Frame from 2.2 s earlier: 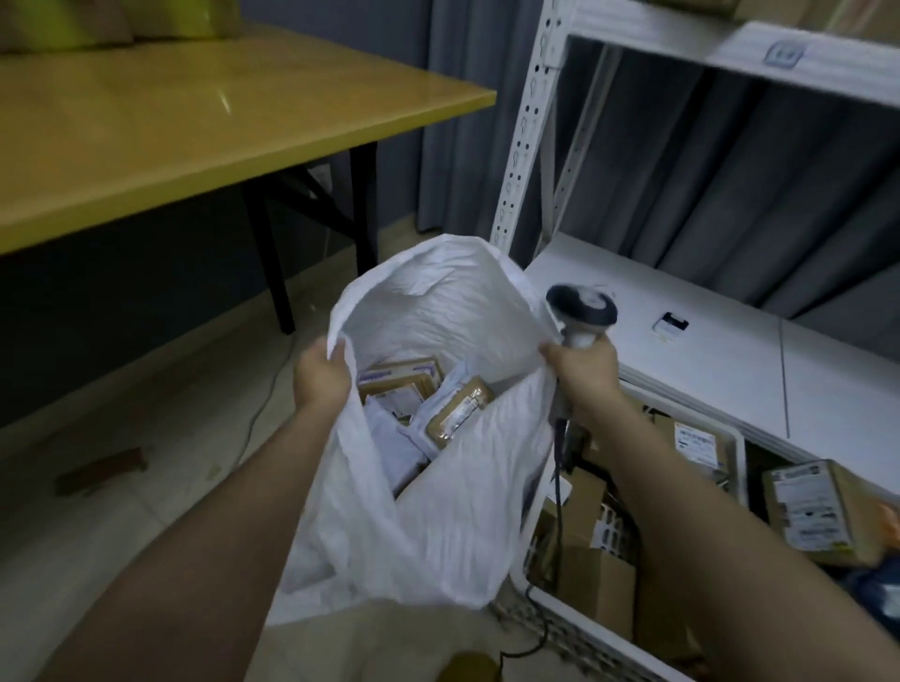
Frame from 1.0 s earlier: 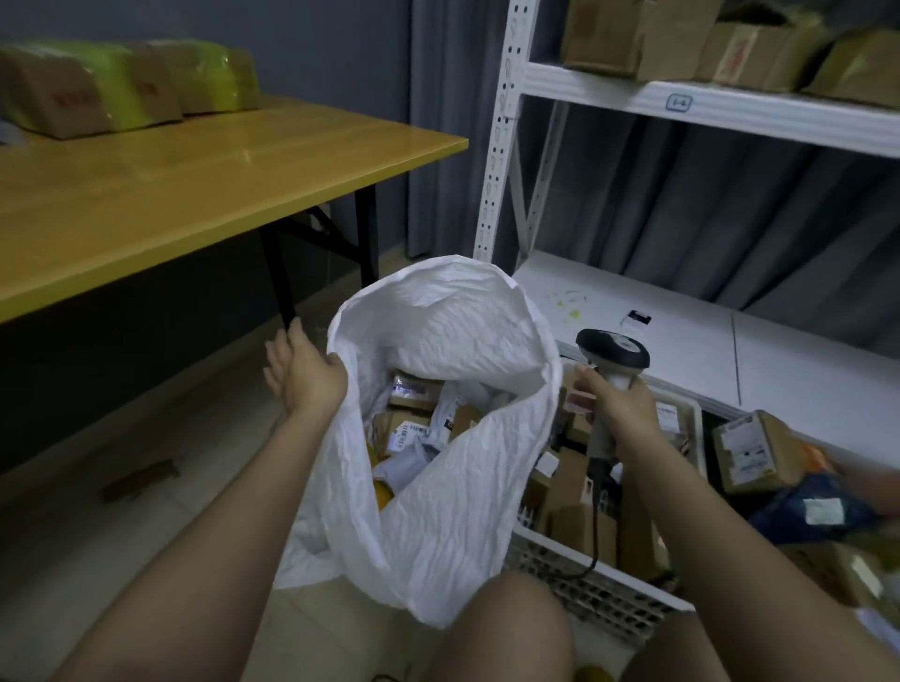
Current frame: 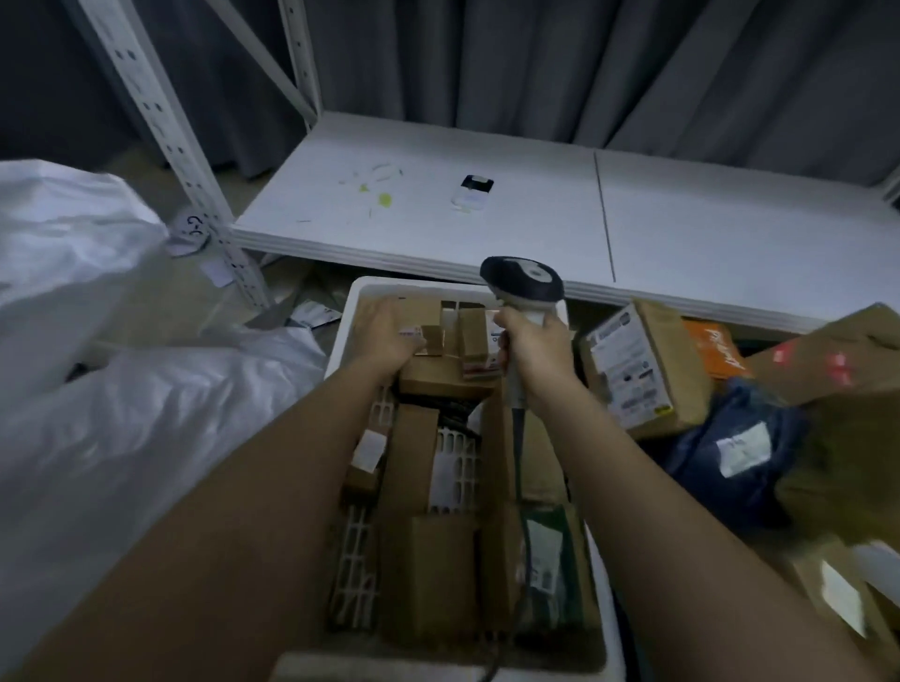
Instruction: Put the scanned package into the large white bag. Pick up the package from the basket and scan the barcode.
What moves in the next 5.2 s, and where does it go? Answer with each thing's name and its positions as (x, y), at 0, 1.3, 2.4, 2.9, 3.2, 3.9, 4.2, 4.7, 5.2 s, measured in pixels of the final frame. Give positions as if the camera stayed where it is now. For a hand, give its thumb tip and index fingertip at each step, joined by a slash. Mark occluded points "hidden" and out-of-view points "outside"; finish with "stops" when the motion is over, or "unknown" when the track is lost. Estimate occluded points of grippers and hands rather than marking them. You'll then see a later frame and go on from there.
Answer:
handheld barcode scanner: (522, 295) (600, 557) outside outside outside (222, 629) (371, 545) (610, 528) (538, 496)
small flat cardboard box with white label: (413, 326) (386, 608) (347, 511) (353, 514) (283, 598) outside hidden hidden hidden
left hand: (433, 341)/(408, 311) (282, 659)/(293, 547) (302, 596)/(237, 514) (305, 603)/(237, 519) outside/(95, 598) outside outside (427, 436)/(398, 398) (442, 544)/(410, 535)
right hand: (496, 313)/(505, 312) (484, 612)/(527, 517) outside outside outside (49, 644)/(149, 620) (260, 552)/(301, 551) (560, 529)/(570, 563) (505, 507)/(510, 527)

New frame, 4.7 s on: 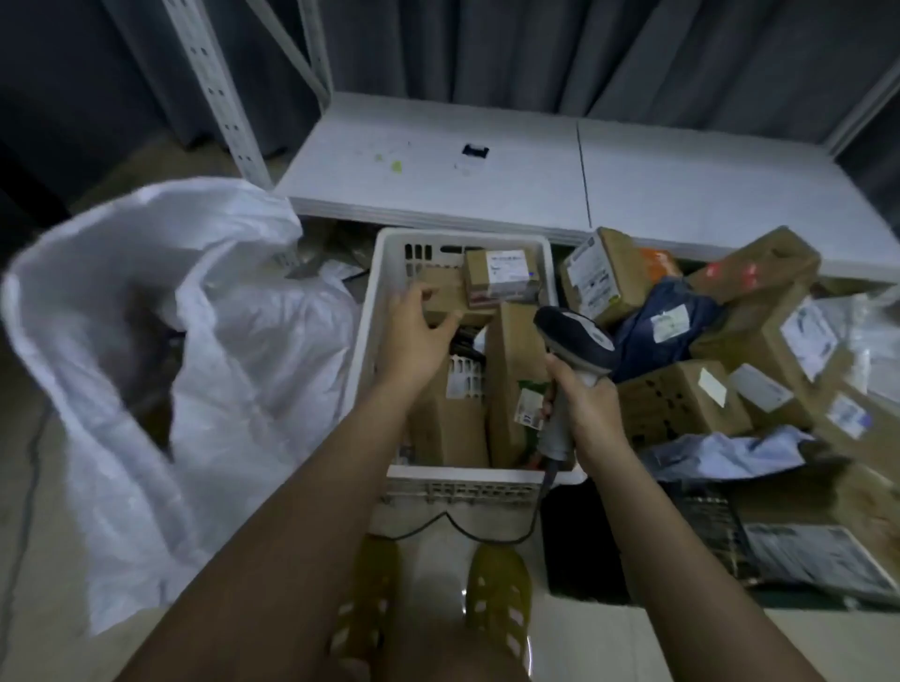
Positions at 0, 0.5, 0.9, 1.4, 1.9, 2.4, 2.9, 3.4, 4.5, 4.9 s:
large white woven bag: (183, 394) (183, 394) (183, 394) (183, 394) (183, 394) (183, 394) (183, 394) (183, 394) (202, 496) (213, 462)
handheld barcode scanner: (574, 352) (531, 358) (548, 371) (571, 344) (531, 380) (526, 374) (499, 403) (519, 420) (187, 289) (233, 273)
cardboard box with teal-dot label and side sticker: (453, 430) (458, 440) (469, 429) (470, 333) (443, 397) (427, 370) (418, 370) (412, 381) (27, 360) (92, 314)
left hand: (458, 309)/(436, 290) (463, 424)/(437, 425) (463, 448)/(448, 430) (470, 383)/(421, 301) (427, 396)/(392, 345) (402, 373)/(385, 350) (433, 423)/(357, 339) (415, 420)/(355, 348) outside (39, 356)/outside
right hand: (544, 356)/(550, 376) (509, 367)/(513, 378) (518, 379)/(525, 395) (525, 335)/(543, 344) (482, 367)/(502, 369) (466, 394)/(492, 355) (476, 435)/(477, 432) (482, 461)/(506, 470) (69, 325)/(174, 301) (184, 324)/(231, 304)

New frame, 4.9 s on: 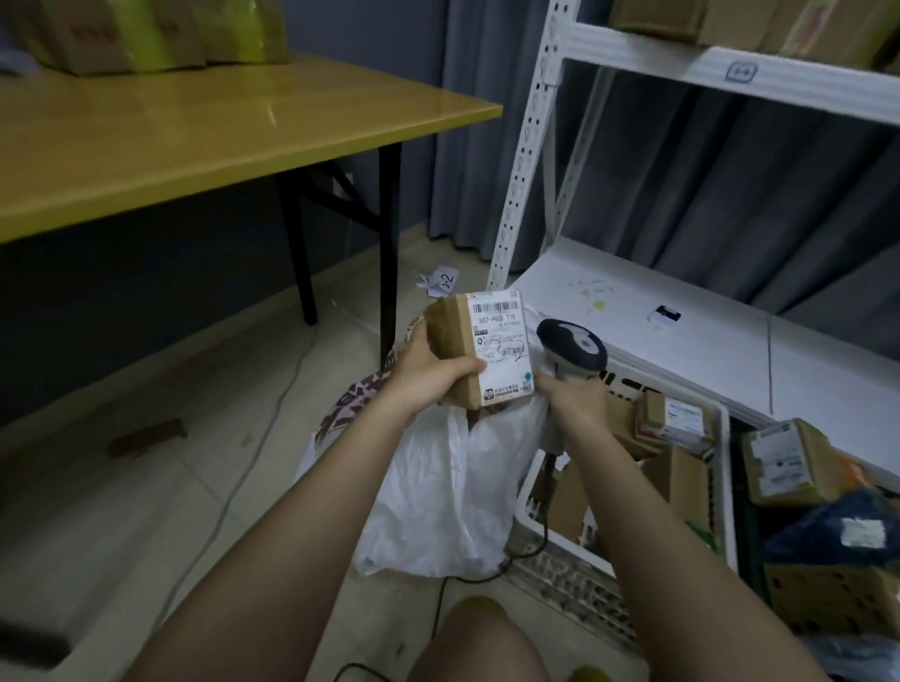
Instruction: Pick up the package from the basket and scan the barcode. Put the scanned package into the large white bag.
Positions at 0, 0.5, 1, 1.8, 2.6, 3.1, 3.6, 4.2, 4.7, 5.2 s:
large white woven bag: (436, 464) (415, 460) (442, 458) (453, 449) (441, 459) stops
handheld barcode scanner: (571, 356) (590, 317) (607, 326) (621, 336) (779, 499) (798, 557) (770, 570) (854, 512) (766, 473) (735, 458)
cardboard box with teal-dot label and side sticker: (482, 349) (382, 341) (462, 314) (487, 427) (482, 441) (482, 441) (482, 441) (482, 441) (482, 441) hidden
cardboard box with green tape marked 3-3: hidden hidden hidden hidden (705, 545) (703, 562) (681, 548) (740, 476) (668, 427) (651, 441)
left hand: (487, 365)/(446, 321) (389, 371)/(346, 299) (466, 343)/(421, 273) (503, 422)/(499, 415) (660, 424)/(669, 411) (727, 567)/(698, 530) (686, 552)/(646, 508) (678, 457)/(652, 392) (646, 438)/(578, 389) (618, 405)/(578, 392)
right hand: (535, 373)/(552, 371) (558, 345)/(570, 336) (577, 350)/(589, 347) (589, 355)/(595, 351) (745, 501)/(746, 503) (764, 557)/(763, 560) (742, 569)/(742, 573) (804, 491)/(809, 491) (697, 453)/(715, 458) (684, 464)/(703, 449)

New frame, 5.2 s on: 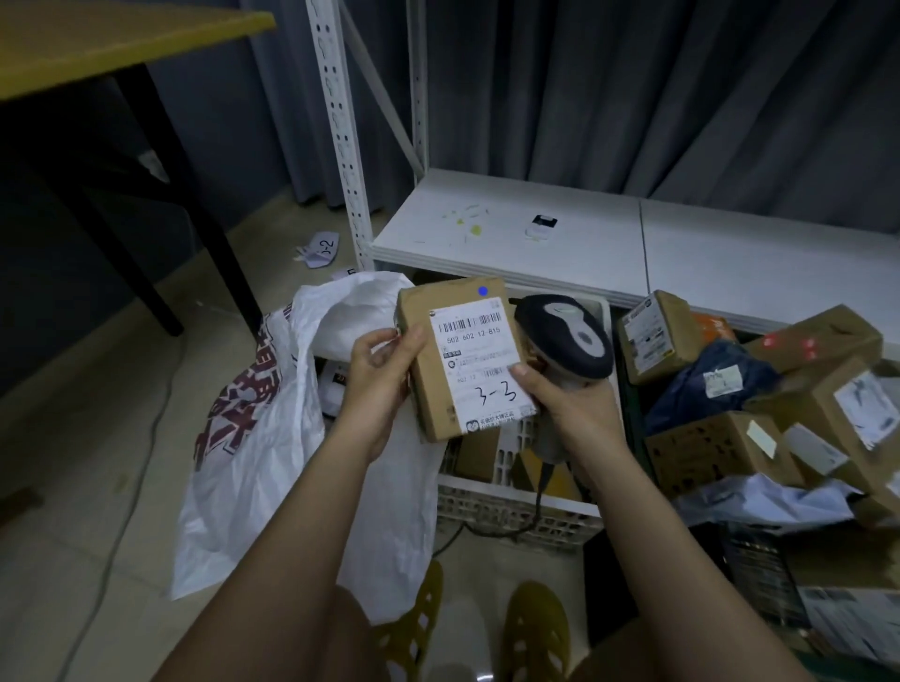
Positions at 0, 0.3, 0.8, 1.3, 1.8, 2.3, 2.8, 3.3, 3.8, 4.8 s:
large white woven bag: (302, 443) (302, 443) (302, 443) (302, 443) (302, 443) (302, 443) (310, 467) (268, 438) (289, 426) (294, 408)
handheld barcode scanner: (562, 349) (561, 348) (540, 412) (553, 416) (548, 364) (460, 329) (422, 314) (362, 260) (425, 265) (380, 206)
cardboard box with green tape marked 3-3: (465, 357) (461, 355) (432, 342) (434, 343) (372, 339) (319, 355) (273, 354) (196, 363) (297, 366) hidden
left hand: (427, 328)/(402, 326) (443, 386)/(404, 311) (425, 382)/(373, 310) (423, 382)/(370, 313) (364, 380)/(306, 320) (332, 392)/(274, 323) (289, 391)/(226, 323) (249, 389)/(182, 308) (323, 398)/(319, 327) (108, 254)/(107, 260)
right hand: (516, 371)/(533, 349) (520, 359)/(535, 341) (508, 444)/(530, 460) (526, 448)/(549, 468) (501, 390)/(515, 392) (428, 327)/(449, 334) (369, 343)/(401, 329) (318, 290)/(350, 276) (372, 293)/(411, 273) (370, 247)/(376, 227)

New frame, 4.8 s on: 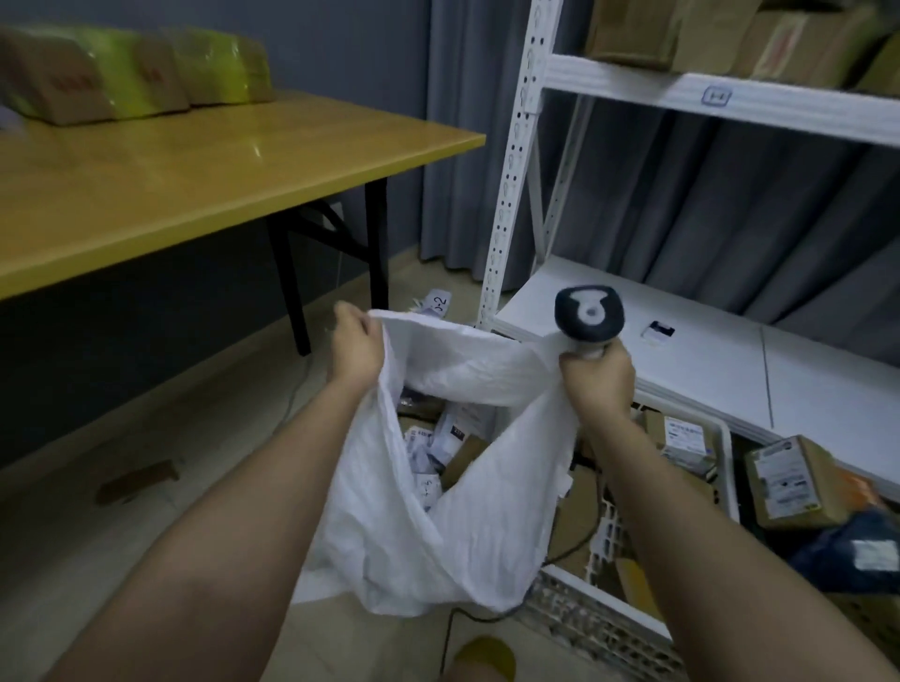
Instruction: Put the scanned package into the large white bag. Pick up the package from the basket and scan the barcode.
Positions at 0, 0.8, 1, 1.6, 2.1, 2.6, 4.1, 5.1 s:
large white woven bag: (443, 464) (431, 461) (433, 469) (430, 490) (429, 492) (414, 471) (386, 459) (386, 459)
handheld barcode scanner: (589, 323) (619, 425) (637, 408) (621, 416) (587, 381) (652, 427) (813, 536) (852, 538)
long cardboard box with yellow-marked label: (697, 514) (697, 514) (697, 514) (697, 514) (697, 514) (697, 514) (697, 518) (732, 483)
left hand: (365, 315)/(363, 320) (239, 371)/(217, 365) (225, 361)/(227, 365) (284, 412)/(299, 362) (303, 353)/(300, 360) (245, 377)/(235, 360) (711, 550)/(706, 523) (720, 490)/(702, 462)
right hand: (571, 354)/(580, 339) (595, 460)/(612, 454) (611, 432)/(625, 429) (593, 433)/(606, 445) (574, 411)/(585, 402) (610, 446)/(639, 436) (775, 537)/(777, 542) (807, 518)/(815, 528)

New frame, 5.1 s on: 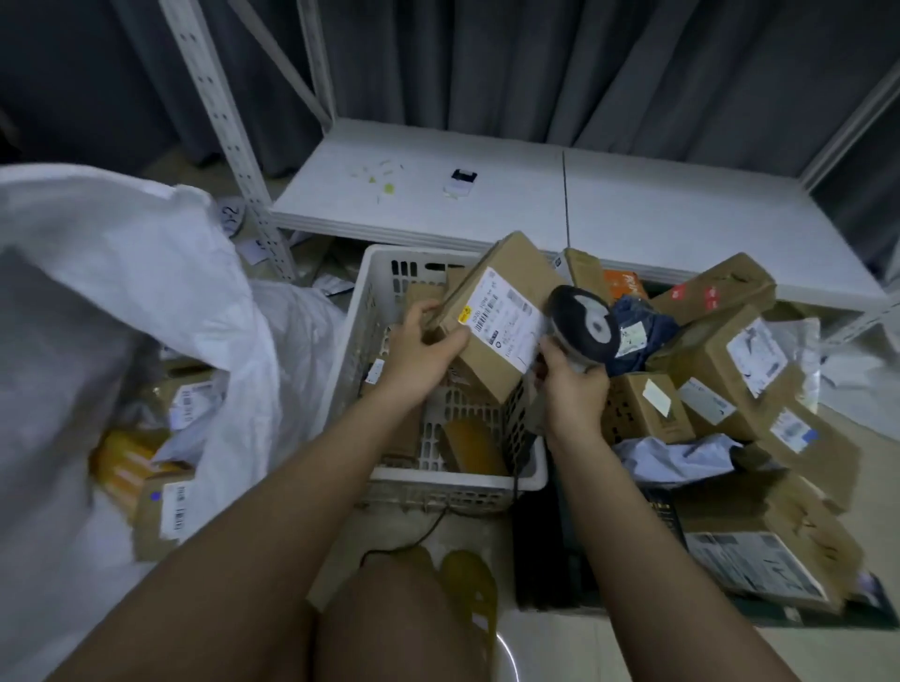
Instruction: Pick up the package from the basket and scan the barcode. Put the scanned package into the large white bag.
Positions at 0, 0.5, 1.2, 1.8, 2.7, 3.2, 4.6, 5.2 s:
handheld barcode scanner: (579, 335) (447, 331) (98, 504) (210, 392) (336, 309) (494, 372) (519, 374) (528, 389)
long cardboard box with yellow-marked label: (499, 316) (299, 244) (124, 319) outside (100, 394) (100, 394) hidden hidden
left hand: (462, 330)/(444, 307) (141, 353)/(51, 323) outside outside (86, 366)/(77, 357) (323, 351)/(324, 339) (476, 416)/(467, 418) (447, 437)/(452, 419)
right hand: (537, 330)/(555, 337) (361, 358)/(398, 352) (72, 605)/(65, 540) (166, 468)/(204, 460) (306, 341)/(325, 340) (469, 397)/(476, 410) (496, 386)/(504, 397) (501, 400)/(509, 412)

